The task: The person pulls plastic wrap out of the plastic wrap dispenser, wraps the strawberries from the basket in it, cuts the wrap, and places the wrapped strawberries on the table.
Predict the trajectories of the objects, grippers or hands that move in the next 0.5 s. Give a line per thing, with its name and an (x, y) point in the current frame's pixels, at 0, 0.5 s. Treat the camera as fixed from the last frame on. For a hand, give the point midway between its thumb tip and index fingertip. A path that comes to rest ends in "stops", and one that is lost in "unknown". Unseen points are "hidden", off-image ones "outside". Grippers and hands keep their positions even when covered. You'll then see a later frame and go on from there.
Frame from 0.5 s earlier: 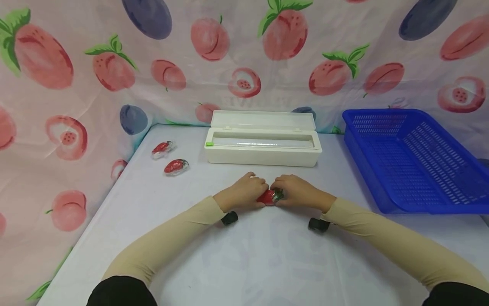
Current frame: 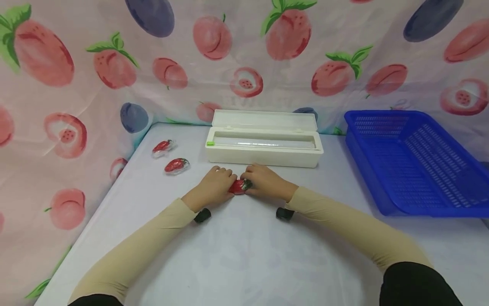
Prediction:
plastic-wrapped strawberry: (240, 186) (198, 180)
left hand: (235, 187) (193, 183)
right hand: (244, 186) (205, 181)

